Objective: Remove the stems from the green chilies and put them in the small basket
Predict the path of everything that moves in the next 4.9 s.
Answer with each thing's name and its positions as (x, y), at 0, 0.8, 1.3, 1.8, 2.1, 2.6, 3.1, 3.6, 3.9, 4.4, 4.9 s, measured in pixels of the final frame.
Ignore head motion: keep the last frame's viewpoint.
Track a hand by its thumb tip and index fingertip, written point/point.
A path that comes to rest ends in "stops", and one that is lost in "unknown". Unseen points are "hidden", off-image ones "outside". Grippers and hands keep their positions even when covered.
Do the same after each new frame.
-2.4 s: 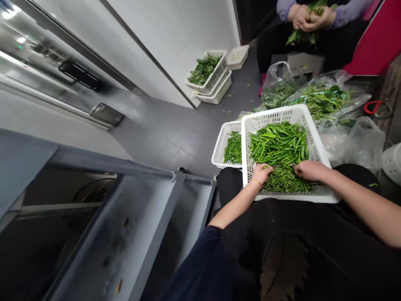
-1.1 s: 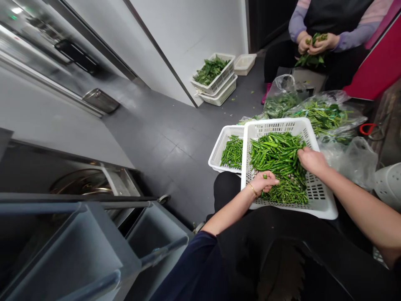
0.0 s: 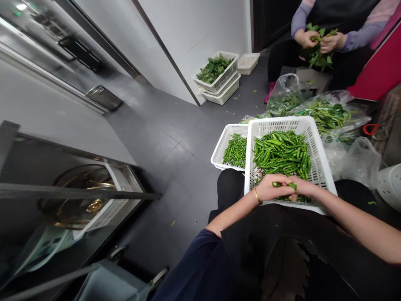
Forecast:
bunch of green chilies: (283, 185) (279, 180) (266, 182) (278, 172) (273, 172) (268, 182) (271, 176) (267, 175) (263, 175) (270, 184) (264, 180)
left hand: (292, 188)/(290, 186) (289, 188)/(283, 184) (276, 181)/(275, 178) (288, 180)/(282, 176) (285, 179)/(278, 176) (278, 178)/(275, 177) (279, 170)/(276, 171) (281, 175)/(273, 175) (275, 171)/(267, 173) (276, 174)/(271, 176) (271, 177)/(271, 172)
right hand: (278, 187)/(283, 189) (282, 178)/(287, 185) (280, 169)/(285, 164) (284, 169)/(284, 175) (278, 170)/(278, 176) (281, 158)/(284, 156) (279, 183)/(287, 187) (286, 184)/(293, 187) (286, 183)/(287, 187) (277, 191)/(280, 199) (285, 167)/(285, 164)

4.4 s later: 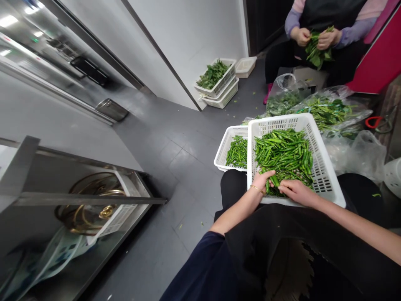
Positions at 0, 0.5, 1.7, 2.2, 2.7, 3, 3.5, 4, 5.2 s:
bunch of green chilies: (272, 181) (267, 178) (264, 180) (275, 183) (275, 179) (271, 177) (279, 169) (268, 174) (274, 167)
left hand: (277, 172)/(273, 174) (273, 174)/(273, 170) (274, 175)/(272, 170) (285, 187)/(280, 181) (285, 180)/(282, 175) (280, 174)/(279, 171) (288, 173)/(281, 167) (275, 168)/(275, 167) (281, 174)/(275, 168)
right hand: (279, 188)/(283, 196) (287, 165)/(286, 162) (294, 174)/(298, 177) (283, 179)/(285, 189) (288, 177)/(294, 183) (295, 157)/(298, 160) (287, 178)/(289, 185) (293, 163)/(293, 162) (282, 162)/(284, 170)

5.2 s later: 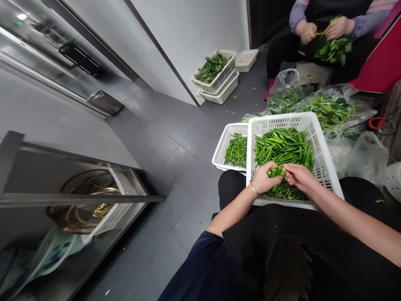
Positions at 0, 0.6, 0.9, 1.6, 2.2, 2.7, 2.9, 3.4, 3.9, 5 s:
bunch of green chilies: hidden hidden hidden (280, 167) (277, 172) (277, 168) (272, 162) (268, 167) (273, 169) (274, 173)
left hand: (282, 179)/(277, 172) (253, 146)/(252, 144) (283, 166)/(282, 170) (285, 166)/(285, 171) (284, 166)/(280, 169) (278, 159)/(274, 164) (277, 159)/(275, 162) (274, 156)/(271, 161) (276, 163)/(272, 167) (283, 167)/(279, 169)
right hand: (284, 166)/(285, 174) (276, 164)/(275, 163) (285, 176)/(279, 174) (283, 165)/(283, 168) (288, 161)/(288, 164) (280, 174)/(285, 181) (280, 178)/(286, 186) (282, 142)/(286, 144) (276, 182)/(282, 188) (283, 178)/(284, 183)

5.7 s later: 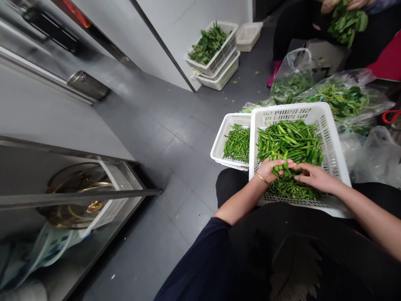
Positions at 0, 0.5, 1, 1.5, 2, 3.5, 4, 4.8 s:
bunch of green chilies: (281, 167) (283, 169) (273, 165) (278, 171) (279, 166) (282, 185) (269, 157) (278, 180)
left hand: (287, 163)/(284, 160) (290, 168)/(284, 163) (283, 163)/(280, 162) (289, 169)/(286, 167) (290, 168)/(287, 162) (287, 177)/(286, 175) (279, 165)/(274, 158) (284, 173)/(284, 175)
right hand: (293, 174)/(292, 171) (295, 181)/(297, 185) (290, 145)/(294, 144) (292, 172)/(295, 173) (290, 169)/(295, 170) (292, 193)/(295, 195) (276, 155)/(282, 162) (293, 178)/(289, 178)

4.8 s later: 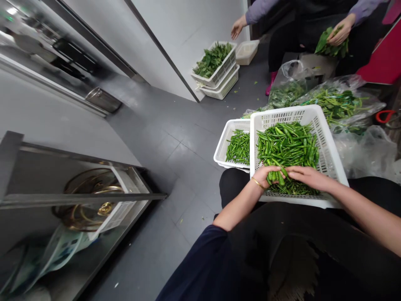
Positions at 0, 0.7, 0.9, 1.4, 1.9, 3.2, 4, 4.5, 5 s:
bunch of green chilies: (277, 176) (232, 133) hidden hidden hidden hidden hidden hidden hidden
bunch of green chilies: hidden hidden hidden (270, 170) (286, 160) (274, 173) (271, 174) (277, 173) (272, 171)
left hand: (281, 169)/(282, 172) (239, 135)/(232, 130) (243, 135)/(236, 129) (278, 163)/(276, 165) (288, 155)/(286, 158) (279, 162)/(276, 166) (278, 164)/(275, 166) (285, 168)/(281, 171) (272, 159)/(271, 167)
right hand: (290, 173)/(287, 175) (291, 170)/(295, 172) (284, 160)/(289, 161) (289, 162)/(289, 161) (287, 158)/(285, 159) (277, 170)/(279, 173) (298, 161)/(299, 156) (288, 179)/(287, 178) (287, 163)/(283, 162)

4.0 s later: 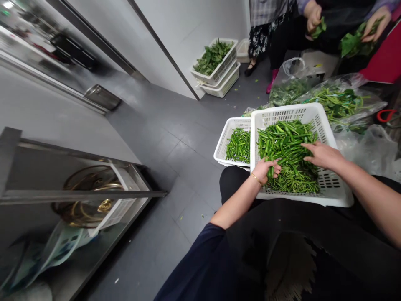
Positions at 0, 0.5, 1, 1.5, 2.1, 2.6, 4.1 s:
bunch of green chilies: (271, 171) (277, 170) (273, 168) (288, 177) (272, 173) (271, 166) (280, 170)
left hand: (279, 162)/(276, 164) (286, 165)/(281, 168) (272, 156)/(271, 165) (290, 187)/(284, 184) (282, 176)/(282, 177) (281, 162)/(278, 165) (284, 166)/(286, 166)
right hand: (298, 159)/(299, 153) (288, 176)/(287, 176) (287, 160)/(283, 159) (294, 183)/(296, 187) (285, 170)/(287, 170) (286, 159)/(293, 165) (286, 160)/(288, 164)

